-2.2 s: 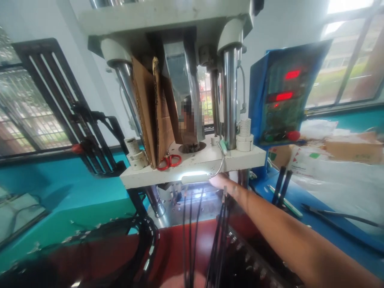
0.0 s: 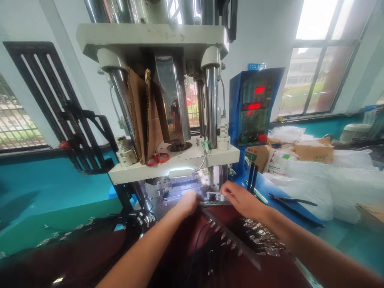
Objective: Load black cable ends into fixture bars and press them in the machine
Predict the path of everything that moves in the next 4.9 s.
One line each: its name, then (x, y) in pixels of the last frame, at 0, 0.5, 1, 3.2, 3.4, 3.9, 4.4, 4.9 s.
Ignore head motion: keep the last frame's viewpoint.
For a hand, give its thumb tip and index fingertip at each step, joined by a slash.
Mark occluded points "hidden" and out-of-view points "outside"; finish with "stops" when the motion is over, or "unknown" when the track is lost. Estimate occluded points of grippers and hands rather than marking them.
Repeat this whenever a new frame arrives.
metal fixture bar: (213, 203) (227, 203) stops
metal fixture bar: (231, 237) (231, 236) (228, 232) (186, 184) (186, 184) (185, 182) (185, 182) hidden
bunch of black cables: (209, 252) (209, 256) (209, 260) (191, 223) (191, 222) (181, 226) (180, 232) (182, 225)
left hand: (206, 204)/(203, 203) (195, 211)/(208, 211) (196, 221)/(200, 217) unknown

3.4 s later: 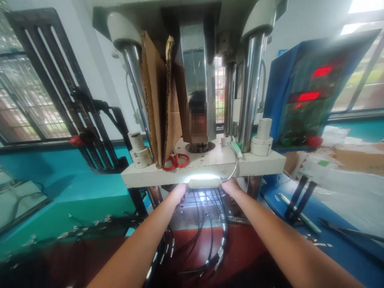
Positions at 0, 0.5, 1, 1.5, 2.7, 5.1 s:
bunch of black cables: (210, 236) (201, 246) (199, 251) (201, 242) (203, 240) (211, 233)
left hand: (190, 184)/(188, 184) (187, 197)/(195, 187) (191, 200)/(196, 187) (187, 201)/(196, 186) (196, 194)/(201, 187) (214, 188)/(212, 182)
right hand: (218, 177)/(220, 174) (203, 215)/(204, 218) (198, 214)/(193, 214) (208, 205)/(208, 207) (207, 203)/(206, 206) (222, 190)/(223, 189)

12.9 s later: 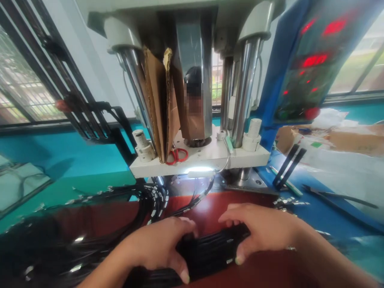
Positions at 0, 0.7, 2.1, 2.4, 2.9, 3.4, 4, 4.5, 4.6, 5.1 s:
bunch of black cables: (213, 244) (202, 237) (198, 232) (200, 231) (198, 232) (198, 233) (199, 234) (209, 246) (210, 247) (236, 254)
left hand: (193, 282)/(196, 246) (191, 274)/(189, 249) (189, 242)/(189, 241) (194, 265)/(192, 244) (193, 259)/(192, 246) (193, 262)/(191, 248) (189, 252)/(190, 246) (175, 267)/(177, 275) (183, 277)/outside (255, 274)/(247, 265)
right hand: (242, 265)/(223, 228) (221, 238)/(222, 240) (214, 230)/(216, 235) (214, 228)/(214, 231) (214, 231)/(206, 233) (215, 232)/(206, 235) (213, 244)/(207, 228) (255, 214)/(235, 209) (257, 215)/(238, 212) (275, 264)/(252, 238)

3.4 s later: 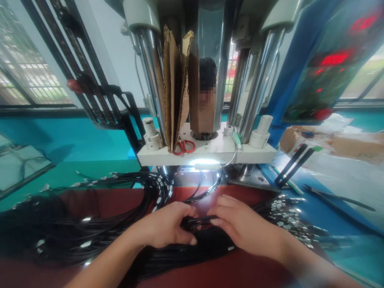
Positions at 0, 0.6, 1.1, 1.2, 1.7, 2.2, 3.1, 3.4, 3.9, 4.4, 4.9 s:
bunch of black cables: (203, 221) (204, 221) (214, 232) (216, 233) (241, 240) (248, 242) (248, 241) (247, 242) (245, 238) (252, 244) (255, 244)
left hand: (197, 246)/(195, 234) (196, 236)/(195, 231) (186, 246)/(186, 255) (194, 256)/(193, 274) (261, 257)/(251, 250) (261, 274)/(255, 240) (258, 274)/(246, 242) (258, 273)/(243, 257) (254, 273)/(240, 256) (258, 274)/(244, 253) (256, 268)/(248, 247)
right hand: (219, 220)/(210, 223) (217, 231)/(211, 216) (260, 206)/(240, 201) (262, 207)/(242, 204) (278, 251)/(259, 226) (251, 232)/(241, 231) (264, 233)/(253, 209) (301, 206)/(277, 191) (262, 227)/(259, 239) (270, 233)/(271, 239) (273, 216)/(272, 234)

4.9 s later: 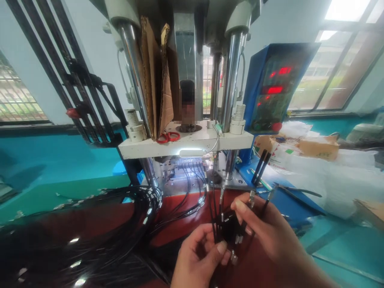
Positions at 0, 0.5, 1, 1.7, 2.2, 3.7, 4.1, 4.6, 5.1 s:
bunch of black cables: (228, 228) (228, 226) (226, 228) (226, 229) (226, 230) (227, 224) (226, 206) (222, 224) (226, 222)
left hand: (228, 244)/(225, 234) (230, 251)/(228, 245) (228, 246)/(224, 242) (224, 243)/(221, 236) (226, 245)/(224, 239) (222, 233)/(222, 236) (230, 231)/(216, 202) (229, 224)/(233, 213) (235, 222)/(236, 211)
right hand: (237, 203)/(238, 218) (245, 193)/(238, 196) (236, 199)/(238, 196) (233, 200)/(230, 200) (225, 206)/(220, 199) (216, 184)/(218, 193) (216, 173)/(215, 177) (224, 190)/(217, 189) (227, 197)/(221, 196)

